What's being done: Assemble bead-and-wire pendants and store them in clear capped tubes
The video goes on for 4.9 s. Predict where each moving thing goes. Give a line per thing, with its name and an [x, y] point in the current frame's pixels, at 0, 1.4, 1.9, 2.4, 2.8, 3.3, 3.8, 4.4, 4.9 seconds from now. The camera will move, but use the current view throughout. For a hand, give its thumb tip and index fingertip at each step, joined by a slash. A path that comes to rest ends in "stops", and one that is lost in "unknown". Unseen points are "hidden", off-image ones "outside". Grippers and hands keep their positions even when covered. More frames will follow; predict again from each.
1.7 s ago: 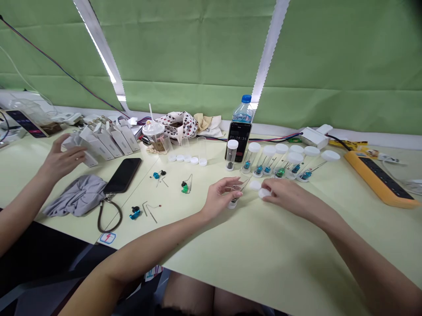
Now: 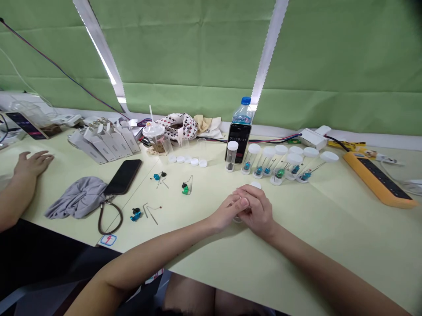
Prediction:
clear tube with black pendant: [237, 217] [343, 172] [329, 178] stops
white round cap: hidden [368, 157] [350, 165] stops
white round cap: [203, 162] [203, 162] [203, 162] [203, 162] [203, 162] [203, 162] [203, 162] [203, 162] [193, 161]
left hand: [249, 199]/[249, 215] [241, 190]/[244, 188] [236, 186]/[241, 188] [235, 187]/[239, 189] [235, 186]/[240, 190] [223, 176]/[223, 178] [208, 157]/[198, 140] [219, 218]/[213, 206] [222, 226]/[215, 214]
right hand: [239, 202]/[240, 192] [350, 162]/[377, 146] [339, 169]/[372, 153] [299, 154]/[289, 146] [305, 156]/[298, 150] [317, 155]/[313, 139] [233, 226]/[221, 221] [223, 187]/[216, 186] [198, 169]/[190, 161]

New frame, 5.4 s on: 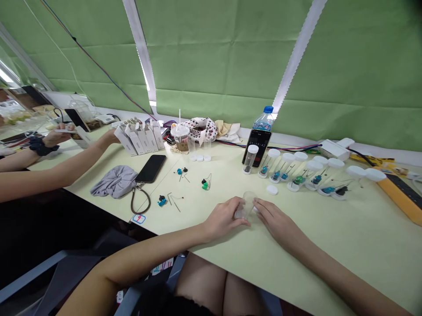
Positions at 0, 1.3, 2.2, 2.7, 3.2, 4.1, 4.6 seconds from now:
empty clear tube: [247, 205] [246, 181] [245, 177] stops
white round cap: [255, 209] hidden [254, 189] stops
black round bead base: [204, 181] [203, 180] [227, 198] stops
thin metal wire: [210, 180] [210, 180] [210, 180] hidden hidden [236, 213] [239, 200]
left hand: [252, 226]/[244, 208] [208, 180]/[202, 179] [229, 199]/[228, 202] [202, 175]/[204, 177] [202, 173]/[205, 175] [235, 200]/[235, 200] [211, 185]/[205, 185]
right hand: [262, 217]/[252, 204] [244, 192]/[243, 184] [241, 219]/[232, 218] [239, 219]/[231, 217] [239, 222]/[230, 220] [245, 210]/[239, 211] [251, 203]/[244, 203]

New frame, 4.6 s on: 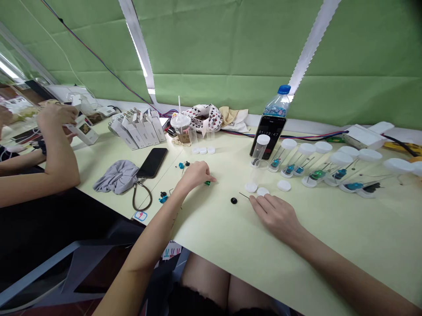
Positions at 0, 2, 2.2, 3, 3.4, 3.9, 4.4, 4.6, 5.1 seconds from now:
green bead: [208, 183] [256, 206] [260, 216] stops
thin metal wire: [245, 197] hidden [276, 208] [264, 214] [264, 214] [264, 213] stops
left hand: [215, 181]/[207, 181] [262, 214]/[261, 208] [265, 225]/[263, 219] [269, 228]/[259, 220] stops

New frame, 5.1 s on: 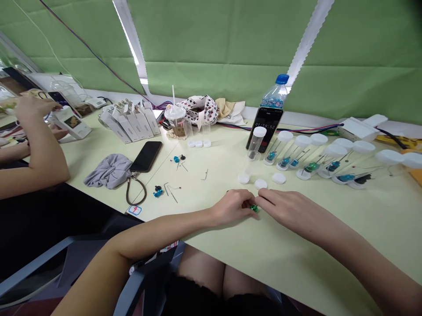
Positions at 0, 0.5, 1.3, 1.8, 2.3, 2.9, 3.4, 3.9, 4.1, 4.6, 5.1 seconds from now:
green bead: [254, 208] [255, 208] [255, 208] [255, 208] [255, 208] [255, 208] [255, 208] [255, 208] [255, 208] [255, 206] [260, 198]
thin metal wire: [260, 203] [262, 201] [264, 201] [264, 201] [264, 201] [264, 201] [264, 201] [264, 201] [264, 201] [265, 205] [271, 193]
thin metal wire: [205, 176] hidden hidden hidden [241, 166] [268, 178] [266, 181] [266, 181] [268, 180] [310, 169] [307, 172]
left hand: [261, 219]/[254, 210] [246, 197]/[240, 181] [206, 173]/[205, 175] [205, 176]/[208, 182] [244, 166]/[241, 173] [266, 178]/[263, 180] [263, 181]/[257, 179] [263, 181]/[263, 180] [264, 183]/[266, 173] [256, 215]/[257, 205] [264, 207]/[263, 202]
right hand: [277, 204]/[266, 209] [285, 198]/[269, 194] [290, 205]/[272, 203] [284, 207]/[266, 205] [263, 192]/[261, 185] [278, 184]/[279, 190] [285, 191]/[273, 187] [277, 189]/[272, 188] [276, 186]/[276, 189] [307, 174]/[311, 174] [306, 177]/[308, 178]

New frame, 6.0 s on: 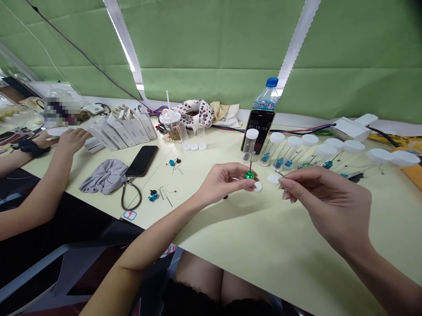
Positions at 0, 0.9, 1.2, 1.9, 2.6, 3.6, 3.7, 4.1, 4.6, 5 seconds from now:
green bead: [250, 176] [250, 174] [250, 176] [250, 178] [250, 180] [246, 182] [245, 181] [239, 174] [242, 177] [243, 179]
thin metal wire: [251, 162] [254, 161] [255, 162] [255, 165] [255, 168] [256, 176] [255, 175] [243, 163] [246, 166] [248, 169]
thin metal wire: [280, 175] [265, 180] [262, 182] [261, 181] [261, 182] [256, 188] [256, 187] [258, 179] [259, 183] [260, 183]
left hand: [257, 184]/[256, 178] [251, 177]/[257, 173] [253, 181]/[256, 175] [255, 184]/[252, 178] [256, 187]/[254, 181] [257, 187]/[256, 190] [257, 187]/[255, 190] [251, 176]/[247, 180] [254, 181]/[249, 184] [256, 183]/[250, 186]
right hand: [284, 183]/[286, 184] [276, 192]/[273, 194] [277, 194]/[270, 194] [278, 190]/[273, 190] [285, 190]/[271, 186] [263, 192]/[264, 199] [263, 191]/[262, 195] [276, 191]/[266, 184] [276, 190]/[271, 191] [273, 187]/[271, 193]

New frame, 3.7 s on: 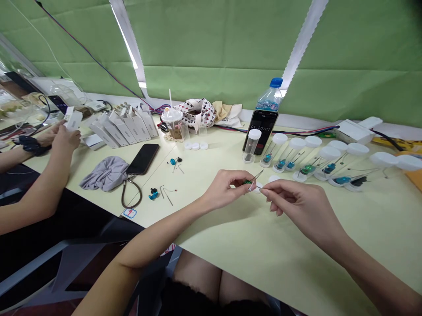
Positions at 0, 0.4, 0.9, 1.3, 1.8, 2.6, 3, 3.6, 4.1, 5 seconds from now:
green bead: [247, 182] [241, 174] [244, 178] [245, 179] [240, 174] [247, 181] [248, 181] [249, 181] [250, 181] [246, 179]
thin metal wire: [257, 176] [246, 164] [249, 166] [250, 169] [245, 163] [250, 169] stops
thin metal wire: [258, 188] [260, 180] [261, 184] stops
left hand: [259, 188]/[257, 191] [253, 177]/[248, 181] [256, 182]/[251, 184] [258, 184]/[252, 187] [254, 180]/[251, 184] [259, 188]/[255, 188] [259, 188]/[255, 187] [260, 189]/[256, 188] [261, 191]/[256, 188] [258, 185]/[252, 186]
right hand: [265, 192]/[264, 196] [279, 192]/[268, 186] [278, 191]/[273, 192] [276, 189]/[274, 195] [279, 193]/[262, 191] [280, 193]/[268, 191] [280, 192]/[269, 190] [284, 191]/[270, 189] [286, 191]/[270, 190] [266, 194]/[262, 186]

